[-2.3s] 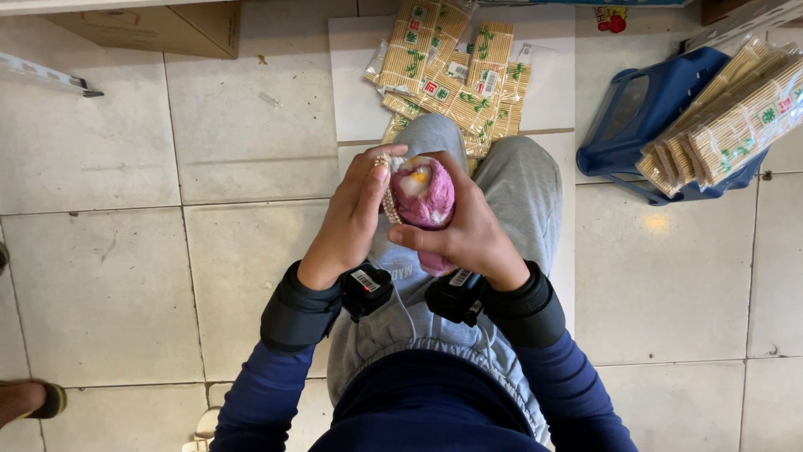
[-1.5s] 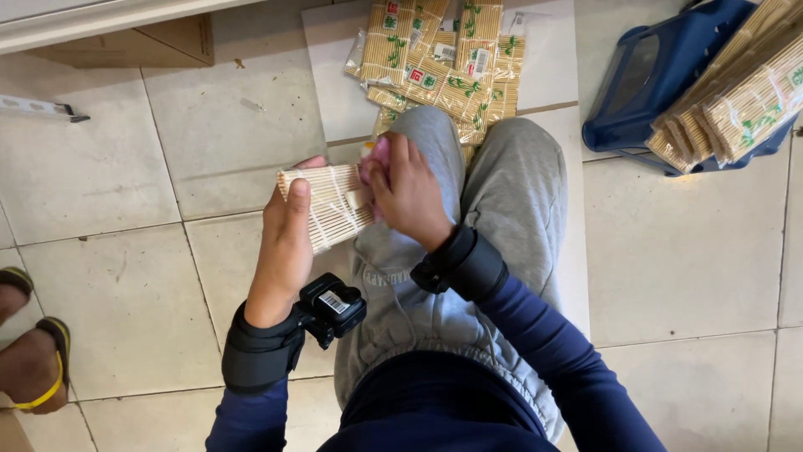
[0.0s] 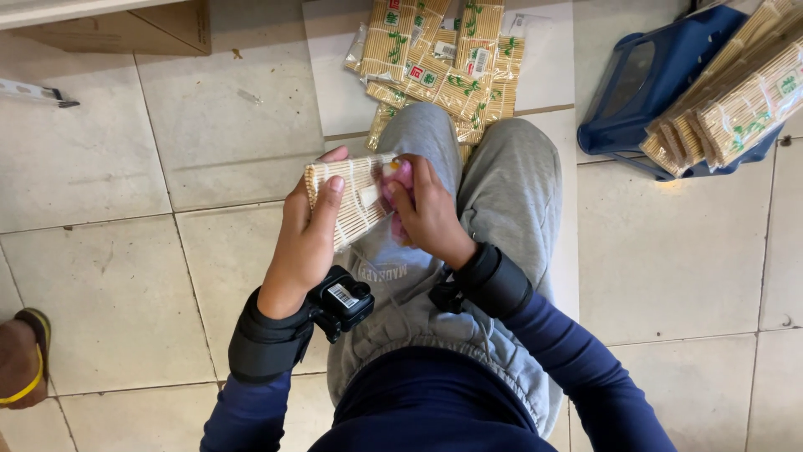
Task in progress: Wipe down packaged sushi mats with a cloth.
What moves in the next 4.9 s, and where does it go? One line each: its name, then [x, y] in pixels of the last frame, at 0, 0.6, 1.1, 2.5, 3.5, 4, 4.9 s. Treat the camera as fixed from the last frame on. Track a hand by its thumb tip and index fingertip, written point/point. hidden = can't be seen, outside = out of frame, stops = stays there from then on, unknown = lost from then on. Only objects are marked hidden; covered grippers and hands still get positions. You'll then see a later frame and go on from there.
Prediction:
pink patterned cloth: [399, 188] [445, 148] [521, 159] [559, 192] [576, 71] [561, 84] [570, 173]
packaged bamboo sushi mat with paddle: [354, 197] [356, 230] [385, 232] [493, 131] [560, 22] [578, 21] [571, 51]
packaged bamboo sushi mat with barcode: [477, 44] [477, 44] [477, 44] [477, 44] [464, 10] [519, 28] [510, 143]
left hand: [336, 178]/[346, 152] [322, 257]/[354, 181] [291, 263]/[339, 196] [492, 161]/[467, 127] [473, 41]/[435, 28] [494, 51]/[476, 43] [494, 168]/[495, 139]
right hand: [393, 184]/[400, 160] [437, 155]/[455, 114] [538, 141]/[513, 122] [531, 200]/[541, 155] [566, 83]/[584, 58] [554, 103]/[571, 73] [571, 179]/[595, 100]

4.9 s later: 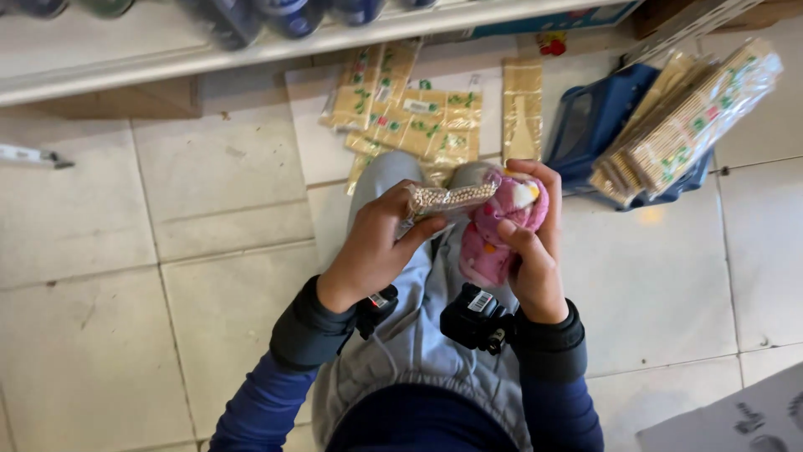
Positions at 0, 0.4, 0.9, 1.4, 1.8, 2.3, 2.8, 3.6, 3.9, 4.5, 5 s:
pink patterned cloth: [506, 221] [452, 255] [427, 238] [346, 299] [335, 308] [409, 250] [374, 270] [393, 246] [446, 207] [435, 208] [514, 218]
packaged bamboo sushi mat with barcode: [449, 200] [370, 276] [344, 285] [368, 272] [387, 263] [307, 297] [311, 274] [343, 268] [342, 265] [340, 269] [381, 271]
left hand: [445, 220]/[444, 196] [389, 270]/[395, 241] [362, 279]/[363, 252] [364, 283]/[362, 254] [378, 280]/[375, 252] [339, 281]/[334, 263] [313, 272]/[310, 260] [300, 300]/[294, 289] [286, 306]/[281, 292] [292, 305]/[282, 299] [303, 272]/[297, 258]
right hand: [505, 226]/[518, 162] [424, 278]/[485, 225] [414, 253]/[433, 231] [352, 315]/[342, 289] [339, 323]/[332, 300] [388, 263]/[415, 221] [359, 285]/[367, 244] [376, 255]/[398, 233] [431, 208]/[461, 191] [410, 213]/[440, 195] [559, 244]/[513, 171]

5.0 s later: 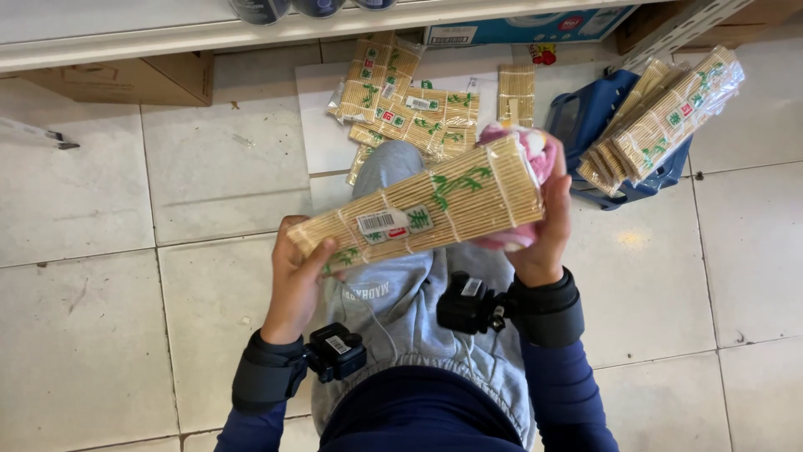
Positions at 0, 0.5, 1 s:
pink patterned cloth: [532, 169] [474, 214] [474, 233]
packaged bamboo sushi mat with barcode: [420, 211] [406, 237] [412, 230]
left hand: [333, 237]/[326, 227] [371, 226]/[317, 170] [384, 223]/[339, 170]
right hand: [572, 181]/[529, 135] [482, 274]/[469, 177] [481, 284]/[463, 202]

